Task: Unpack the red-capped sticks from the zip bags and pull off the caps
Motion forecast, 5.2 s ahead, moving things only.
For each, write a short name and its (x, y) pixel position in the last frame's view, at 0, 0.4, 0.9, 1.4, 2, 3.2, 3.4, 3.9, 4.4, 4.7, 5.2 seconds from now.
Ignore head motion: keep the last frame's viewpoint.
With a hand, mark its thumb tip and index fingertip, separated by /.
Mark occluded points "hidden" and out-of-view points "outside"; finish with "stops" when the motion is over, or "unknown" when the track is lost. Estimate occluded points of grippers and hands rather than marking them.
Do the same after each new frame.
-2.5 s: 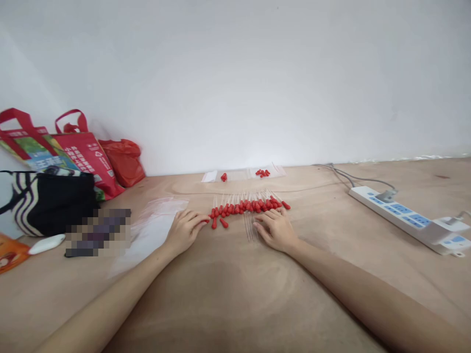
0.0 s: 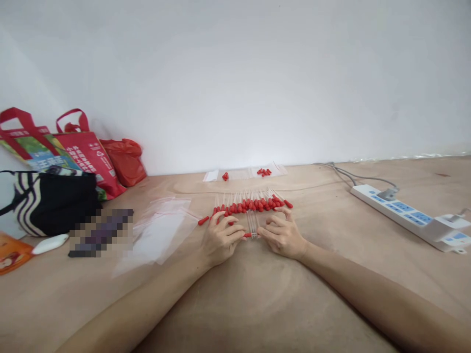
red-capped clear stick: (254, 235) (254, 236) (252, 236) (262, 219) (259, 225) hidden hidden hidden hidden hidden hidden
red-capped clear stick: hidden hidden hidden hidden hidden hidden (236, 206) (238, 208) (254, 228) (253, 230) (254, 234)
left hand: (245, 235)/(246, 237) (243, 236)/(243, 240) (242, 237)/(243, 241) (210, 222)/(215, 217) (208, 220)/(204, 217) (234, 216)/(229, 214) (243, 212)/(238, 207) (226, 219)/(228, 215) (242, 233)/(247, 233) (248, 234)/(251, 223) (245, 234)/(246, 238)
right hand: (260, 233)/(259, 233) (260, 235)/(259, 234) (260, 236)/(260, 235) (270, 222)/(266, 220) (268, 220)/(265, 221) (261, 223)/(261, 219) (262, 224)/(262, 220) (265, 223)/(263, 204) (259, 228)/(255, 222) (260, 229)/(257, 227) (263, 231)/(258, 233)

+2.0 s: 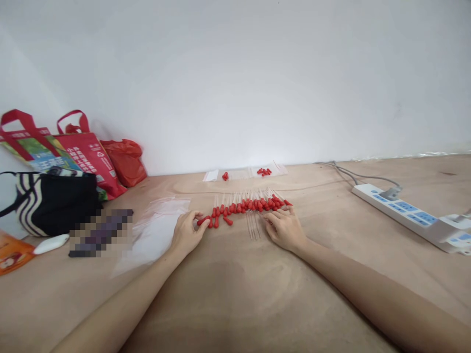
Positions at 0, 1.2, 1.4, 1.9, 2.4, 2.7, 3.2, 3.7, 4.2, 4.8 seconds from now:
red-capped clear stick: hidden hidden (236, 206) (237, 208) (254, 229) (252, 230) (253, 234) (264, 214) (258, 226) hidden
left hand: (207, 220)/(203, 217) (233, 216)/(228, 214) (243, 212)/(237, 207) (225, 219)/(227, 216) (241, 233)/(246, 234) (248, 235)/(251, 223) (245, 235)/(245, 239) (209, 217)/(213, 209) (212, 218)/(208, 216) (208, 217)/(206, 217)
right hand: (268, 221)/(264, 221) (261, 224)/(261, 219) (262, 224)/(262, 220) (264, 224)/(263, 204) (259, 229)/(254, 222) (259, 229)/(257, 227) (263, 231)/(258, 233) (273, 221)/(266, 216) (260, 221)/(257, 222) (249, 235)/(252, 222)

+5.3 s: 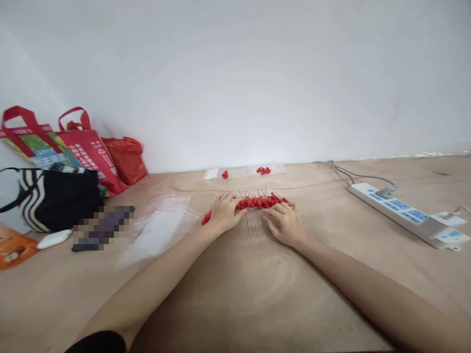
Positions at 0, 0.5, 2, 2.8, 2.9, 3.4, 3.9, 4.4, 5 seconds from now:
red-capped clear stick: (238, 204) (245, 202) (251, 231) (266, 217) (264, 220) (259, 222) hidden hidden hidden
red-capped clear stick: hidden hidden hidden hidden hidden hidden hidden (219, 204) (249, 223)
left hand: (244, 211)/(243, 204) (240, 207)/(245, 204) (242, 231)/(245, 233) (207, 210)/(207, 201) (209, 211)/(208, 204) (222, 220)/(216, 217) (224, 211)/(220, 210) (222, 206)/(221, 208) (238, 227)/(241, 226)
right hand: (266, 218)/(262, 214) (267, 216)/(262, 206) (258, 229)/(255, 230) (274, 217)/(267, 213) (273, 217)/(268, 214) (258, 226)/(261, 219) (257, 231)/(260, 216) (262, 224)/(265, 216) (259, 228)/(255, 215)

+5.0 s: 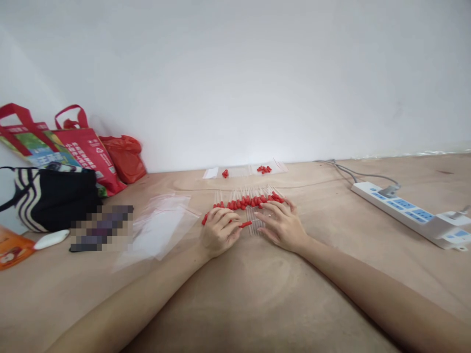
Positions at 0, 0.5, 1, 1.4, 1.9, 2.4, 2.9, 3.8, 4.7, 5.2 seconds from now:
red-capped clear stick: (250, 223) (252, 227) (253, 229) (263, 213) (259, 221) hidden hidden hidden hidden hidden
red-capped clear stick: hidden hidden hidden hidden hidden hidden (255, 199) (247, 212) (252, 227) (270, 214)
left hand: (239, 227)/(242, 227) (247, 230)/(249, 221) (234, 226)/(239, 230) (206, 209)/(211, 202) (203, 212)/(202, 213) (215, 210)/(215, 210) (262, 203)/(255, 206) (233, 224)/(232, 224) (243, 227)/(244, 230) (218, 216)/(222, 209)
right hand: (260, 228)/(256, 215) (258, 226)/(256, 225) (269, 225)/(264, 227) (273, 216)/(265, 212) (258, 219)/(256, 216) (255, 222)/(258, 215) (280, 205)/(278, 208) (269, 212)/(267, 201) (262, 226)/(257, 228) (277, 215)/(273, 215)

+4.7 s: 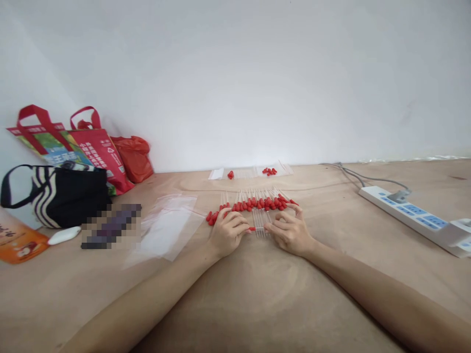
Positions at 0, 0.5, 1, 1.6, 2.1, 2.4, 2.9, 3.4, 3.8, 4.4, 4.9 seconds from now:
red-capped clear stick: (259, 228) (277, 216) (272, 224) hidden hidden hidden hidden hidden hidden hidden hidden
red-capped clear stick: hidden hidden hidden (222, 203) (224, 190) (225, 181) (257, 227) (260, 233) (260, 235) (280, 217) (275, 225)
left hand: (250, 228)/(251, 231) (225, 216)/(229, 210) (215, 211)/(211, 210) (214, 203)/(209, 208) unknown
right hand: (269, 227)/(264, 229) (284, 217)/(279, 216) (279, 219)/(273, 216) (274, 217)/(271, 217) (280, 212)/(276, 215) (281, 211)/(278, 207) (263, 232)/(258, 224) (265, 231)/(263, 231) (266, 233)/(265, 233) (286, 216)/(280, 214) (281, 221)/(274, 217)

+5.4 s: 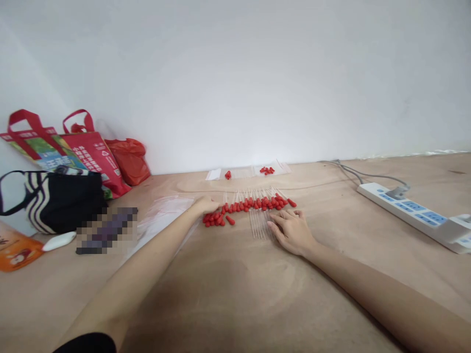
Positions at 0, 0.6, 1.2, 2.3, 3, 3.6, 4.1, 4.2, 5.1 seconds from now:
red-capped clear stick: (222, 204) (220, 191) (254, 228) (278, 221) (280, 222) hidden hidden hidden hidden
red-capped clear stick: hidden hidden (222, 204) (206, 197) (206, 197) (204, 189) (226, 195) (251, 222) (256, 238)
left hand: (223, 204)/(216, 211) (220, 195)/(219, 201) (250, 231)/(247, 230) (231, 231)/(234, 232) (230, 216)/(227, 216) (202, 197)/(200, 193) (221, 199)/(222, 192) (237, 223)/(240, 218) (248, 238)/(248, 240)
right hand: (271, 222)/(268, 219) (276, 216)/(272, 214) (263, 235)/(259, 223) (280, 224)/(277, 224) (288, 217)/(282, 216) (277, 222)/(274, 220) (278, 220)/(274, 208) (274, 224)/(272, 206) (266, 236)/(264, 236)

